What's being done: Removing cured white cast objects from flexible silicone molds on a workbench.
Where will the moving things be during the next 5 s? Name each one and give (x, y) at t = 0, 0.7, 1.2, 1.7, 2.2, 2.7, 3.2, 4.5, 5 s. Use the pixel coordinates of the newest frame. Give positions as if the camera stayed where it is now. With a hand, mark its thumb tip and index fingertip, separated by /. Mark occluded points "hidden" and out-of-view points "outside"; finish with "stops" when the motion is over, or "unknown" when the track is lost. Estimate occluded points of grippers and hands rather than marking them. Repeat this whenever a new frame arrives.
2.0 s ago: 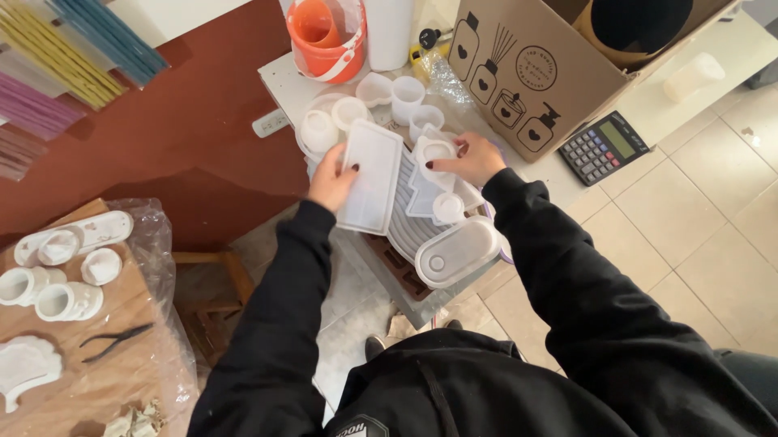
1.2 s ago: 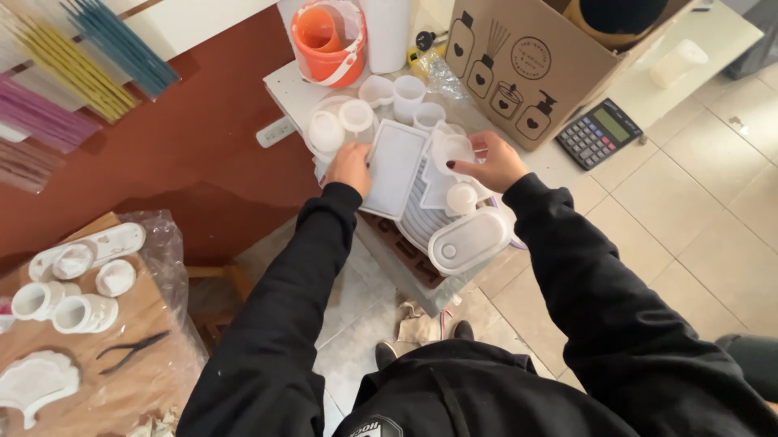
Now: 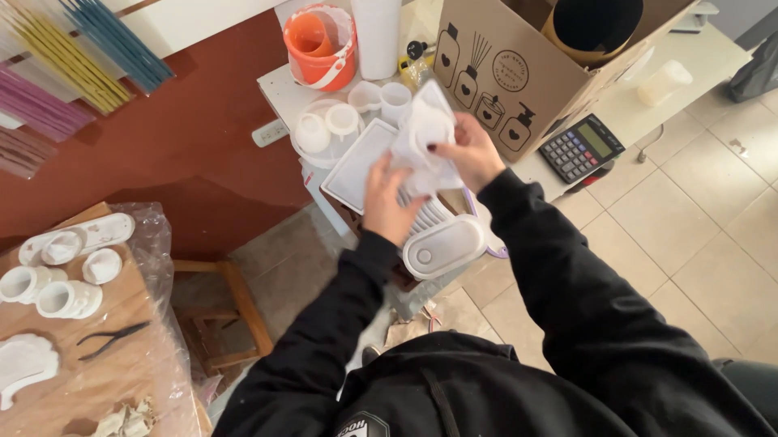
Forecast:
tree-shaped silicone mold stacked with small round molds: (422, 146) (378, 159) (375, 164) (367, 169) (367, 169) (367, 169) hidden hidden hidden
oval silicone tray mold: (445, 248) (445, 248) (445, 248) (451, 250) (408, 214) (408, 214) hidden hidden hidden
left hand: (427, 201)/(411, 172) (349, 183)/(332, 167) (347, 170)/(325, 162) (430, 283)/(410, 250) (391, 274)/(369, 256) outside outside outside outside
right hand: (433, 152)/(437, 125) (423, 129)/(431, 137) (428, 153)/(433, 152) (485, 228)/(490, 223) (472, 182)/(469, 172) (501, 288)/(493, 280) outside (111, 387)/(116, 374) (37, 322)/(37, 293)

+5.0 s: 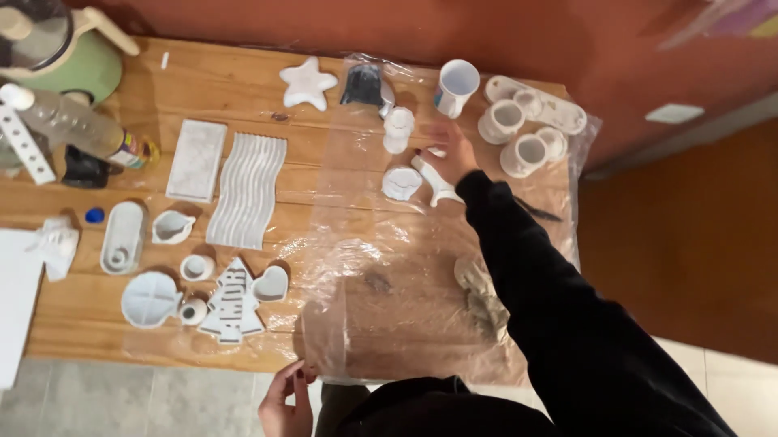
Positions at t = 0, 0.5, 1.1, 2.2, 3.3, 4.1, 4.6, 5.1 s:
silicone vase mold with ribbed white cast: (397, 129) (408, 120) (341, 304) (326, 318) stops
left hand: (300, 374)/(300, 362) (303, 404)/(301, 391) (297, 391)/(297, 378) (331, 307)/(324, 303) (322, 311)/(313, 320) (320, 315)/(314, 319) (329, 315)/(323, 325) (317, 325)/(316, 327)
right hand: (420, 152)/(431, 127) (400, 128)/(414, 94) (363, 306)/(350, 263) (351, 299)/(354, 288) (352, 298)/(355, 290) (354, 300)/(352, 295) (355, 308)/(358, 301) (360, 303)/(366, 300)

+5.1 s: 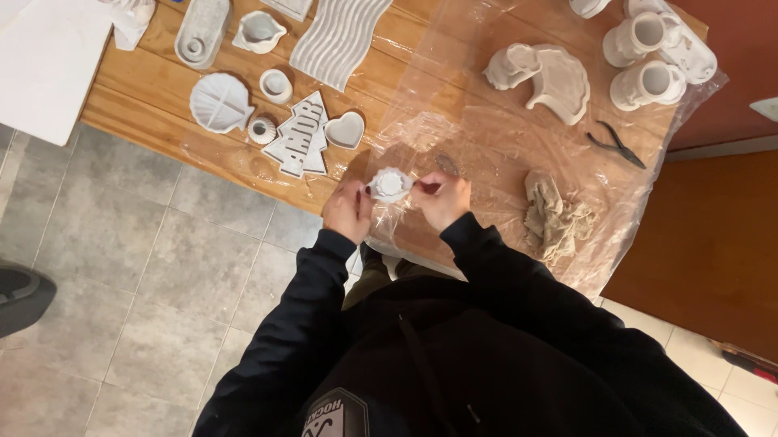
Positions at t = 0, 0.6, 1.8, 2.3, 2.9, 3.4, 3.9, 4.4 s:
silicone vase mold with ribbed white cast: (389, 186) (390, 187) (474, 170) (473, 180) (478, 184) (470, 174) stops
left hand: (365, 193)/(363, 196) (368, 195)/(365, 199) (466, 185)/(450, 172) (466, 180)/(456, 172) (456, 176)/(457, 173) (427, 161)/(429, 166) (449, 164)/(450, 166) (438, 161)/(441, 166)
right hand: (414, 187)/(418, 187) (418, 188)/(421, 186) (479, 187)/(489, 166) (483, 186)/(486, 174) (501, 185)/(496, 182) (514, 178)/(508, 180) (511, 177)/(505, 174) (524, 178)/(515, 180)

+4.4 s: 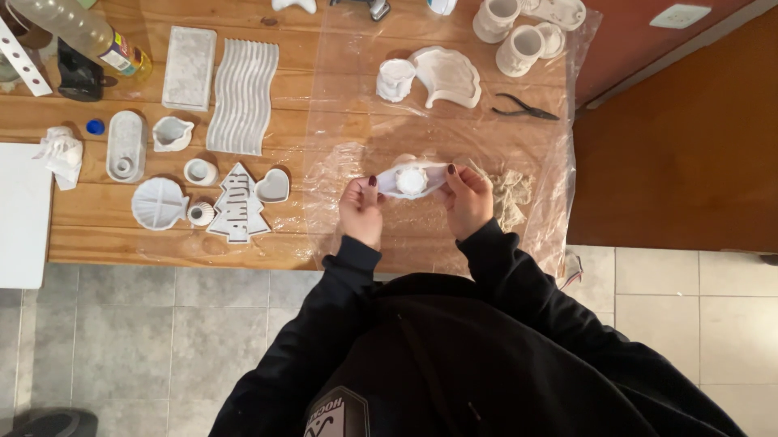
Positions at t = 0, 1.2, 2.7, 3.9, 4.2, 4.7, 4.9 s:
silicone vase mold with ribbed white cast: (411, 181) (416, 180) (423, 168) (439, 209) (429, 179) (435, 216) (440, 218)
left hand: (374, 182)/(379, 185) (393, 161)/(392, 163) (385, 174)/(378, 169) (418, 228)/(418, 196) (415, 184)/(403, 161) (409, 234)/(414, 189) (408, 241)/(410, 154)
right hand: (453, 169)/(445, 173) (447, 156)/(441, 161) (466, 172)/(461, 161) (481, 219)/(469, 203) (449, 193)/(448, 162) (474, 226)/(461, 196) (477, 232)/(474, 207)

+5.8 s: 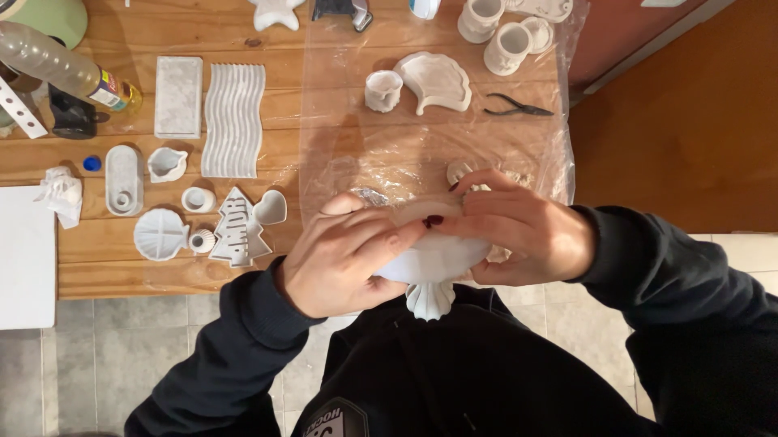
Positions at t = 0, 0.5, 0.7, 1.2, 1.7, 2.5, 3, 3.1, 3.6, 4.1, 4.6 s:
silicone vase mold with ribbed white cast: (430, 252) (431, 249) (428, 234) (409, 201) (412, 210) (419, 230) (425, 245) (422, 248) (419, 234) (434, 211) (405, 209)
left hand: (400, 277)/(417, 227) (397, 265)/(419, 228) (400, 248)/(413, 201) (392, 213)/(379, 180) (382, 219)/(386, 193) (396, 254)/(391, 161) (401, 267)/(407, 214) (397, 265)/(407, 217) (395, 247)/(411, 217) (400, 237)/(430, 212) (382, 230)/(402, 169)
right hand: (464, 265)/(439, 223) (475, 251)/(450, 231) (466, 243)/(435, 202) (436, 214)/(441, 167) (445, 210)/(441, 190) (453, 244)/(453, 179) (465, 248)/(432, 210) (466, 245)/(436, 217) (459, 240)/(447, 225) (464, 206)/(460, 190) (457, 200)/(453, 180)

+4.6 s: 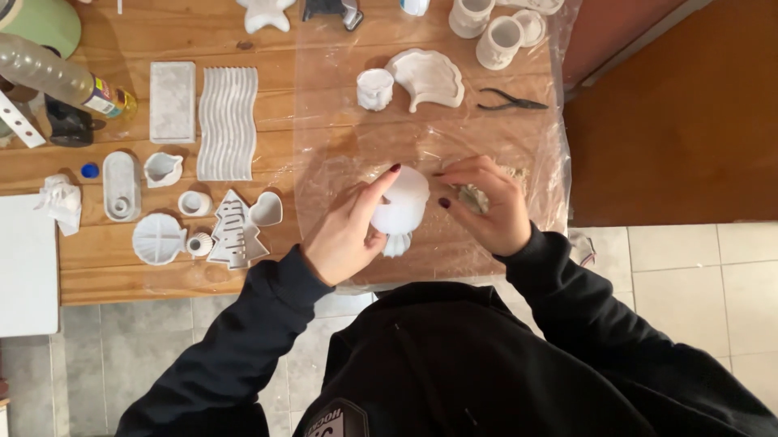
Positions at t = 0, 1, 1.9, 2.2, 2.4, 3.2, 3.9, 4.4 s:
silicone vase mold with ribbed white cast: (399, 209) (396, 215) (407, 228) (405, 216) (406, 203) (423, 218) (434, 275) (425, 241)
left hand: (377, 230)/(393, 169) (383, 232)/(370, 211) (378, 255)/(365, 246) (372, 241)/(366, 244) (375, 231)/(371, 237) (376, 224)/(370, 217) (400, 288)/(396, 266) (397, 263)/(379, 258)
right hand: (451, 198)/(446, 179) (421, 231)/(433, 203) (445, 254)/(448, 217) (448, 221)/(463, 216) (451, 198)/(452, 192) (474, 227)/(478, 219) (485, 274)/(475, 263) (451, 253)/(465, 234)

